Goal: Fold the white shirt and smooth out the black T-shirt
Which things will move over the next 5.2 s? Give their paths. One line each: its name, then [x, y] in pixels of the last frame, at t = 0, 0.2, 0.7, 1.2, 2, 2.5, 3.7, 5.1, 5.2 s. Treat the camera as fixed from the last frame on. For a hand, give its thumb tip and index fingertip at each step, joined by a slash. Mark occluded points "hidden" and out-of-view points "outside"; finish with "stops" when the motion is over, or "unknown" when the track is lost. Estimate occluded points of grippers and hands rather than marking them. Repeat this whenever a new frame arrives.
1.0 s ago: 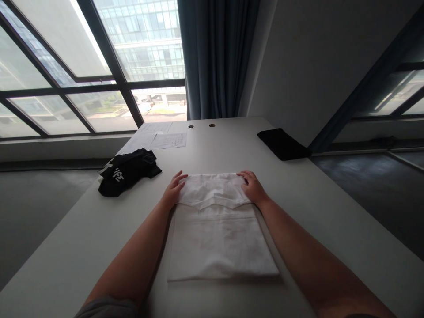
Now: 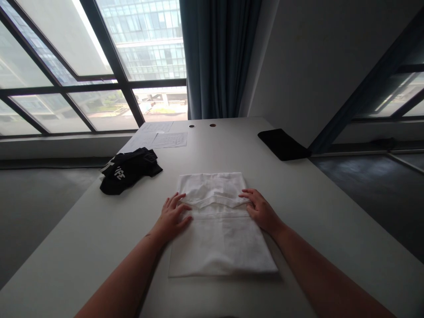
white shirt: [218, 220] [218, 220] [217, 220] [216, 219] [214, 216] [214, 213] [214, 205] [218, 218] [218, 219]
left hand: [189, 217]/[190, 212] [197, 230]/[197, 224] [211, 283]/[205, 261] [209, 268]/[206, 264] [185, 266]/[203, 256] [170, 256]/[187, 244] [177, 215]/[179, 211] [166, 229]/[171, 228] [164, 230]/[170, 229]
right hand: [249, 206]/[238, 197] [244, 214]/[235, 208] [232, 251]/[223, 240] [233, 267]/[221, 245] [258, 237]/[252, 237] [253, 219]/[253, 222] [259, 205]/[260, 210] [278, 219]/[277, 216] unknown

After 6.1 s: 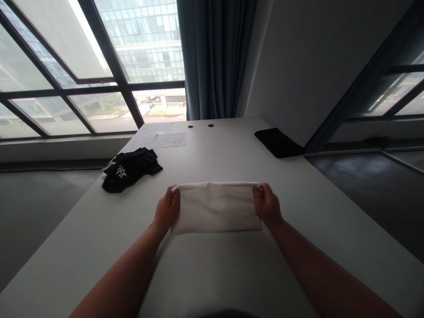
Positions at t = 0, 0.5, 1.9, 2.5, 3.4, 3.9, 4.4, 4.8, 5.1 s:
white shirt: [217, 208] [215, 207] [216, 208] [214, 209] [215, 214] [217, 219] [215, 216] stops
left hand: [177, 191]/[179, 190] [180, 190]/[180, 192] [190, 189]/[192, 183] [201, 189]/[201, 189] [203, 192]/[205, 192] [202, 196]/[201, 195] [199, 192]/[198, 196] [210, 206]/[212, 194] [204, 209]/[204, 195]
right hand: [254, 188]/[255, 191] [243, 187]/[246, 192] [234, 188]/[231, 182] [219, 190]/[219, 186] [221, 194]/[224, 192] [223, 195]/[229, 198] [228, 190]/[235, 196] [231, 189]/[232, 188] [215, 207]/[214, 194]

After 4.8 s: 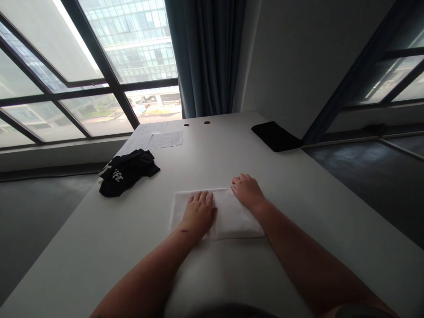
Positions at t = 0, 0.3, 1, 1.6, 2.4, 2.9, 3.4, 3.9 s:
left hand: [210, 206]/[211, 193] [204, 209]/[203, 194] [187, 207]/[184, 193] [181, 204]/[176, 197] [178, 201]/[175, 207] [178, 200]/[175, 207] [178, 200]/[176, 200] [178, 201]/[178, 201]
right hand: [230, 187]/[231, 186] [215, 206]/[213, 192] [234, 203]/[240, 187] [239, 200]/[241, 187] [244, 194]/[248, 184] [248, 205]/[244, 187] [245, 209]/[242, 202] [247, 203]/[239, 193]

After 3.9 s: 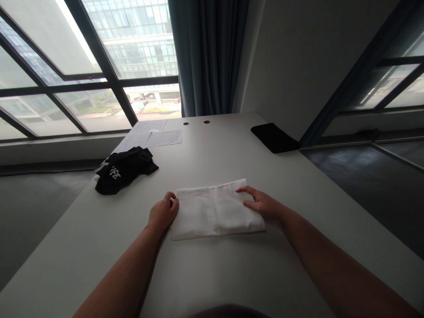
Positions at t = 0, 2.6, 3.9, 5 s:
white shirt: [216, 209] hidden [276, 135] [276, 135]
black T-shirt with LIFE print: [124, 170] [124, 170] [124, 169] [185, 176]
left hand: [176, 201]/[175, 200] [177, 199]/[177, 202] [135, 170]/[133, 169] [188, 184]/[188, 177]

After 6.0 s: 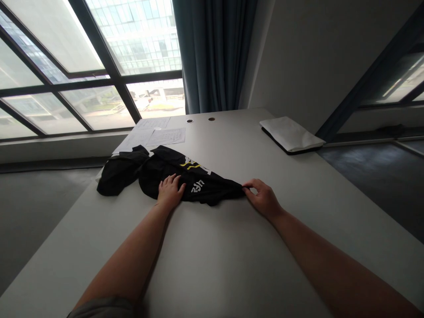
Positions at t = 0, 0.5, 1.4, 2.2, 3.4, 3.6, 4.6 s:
black T-shirt with LIFE print: [187, 178] [187, 178] [187, 179] [198, 181] [198, 181] [198, 181] [200, 177]
left hand: [183, 184]/[180, 176] [184, 184]/[181, 176] [184, 185]/[181, 176] [184, 185]/[182, 176] [184, 185]/[182, 176] [184, 185]/[182, 176] [194, 190]/[191, 184]
right hand: [244, 188]/[243, 189] [238, 200]/[234, 195] [239, 197]/[237, 196] [260, 176]/[259, 175] [257, 179]/[255, 170] [248, 185]/[242, 184] [256, 182]/[253, 181]

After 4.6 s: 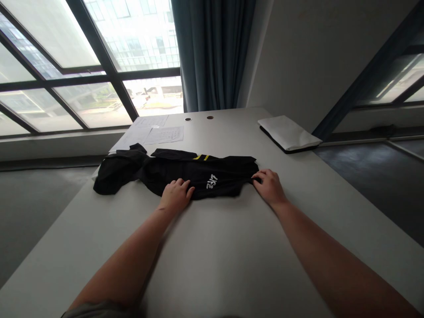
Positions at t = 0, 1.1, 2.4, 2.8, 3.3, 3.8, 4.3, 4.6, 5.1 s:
black T-shirt with LIFE print: [199, 175] [205, 216] [201, 215] stops
left hand: [193, 188]/[190, 182] [226, 247]/[235, 231] [202, 195]/[203, 183] [202, 195]/[202, 183] [201, 194]/[199, 182] [201, 194]/[200, 181] [196, 190]/[193, 180] stops
right hand: [255, 180]/[251, 179] [241, 189]/[239, 180] [245, 185]/[244, 175] [243, 190]/[240, 178] [247, 189]/[245, 177] [246, 188]/[244, 178] [261, 175]/[264, 172] [263, 174]/[265, 171] [235, 198]/[228, 191]

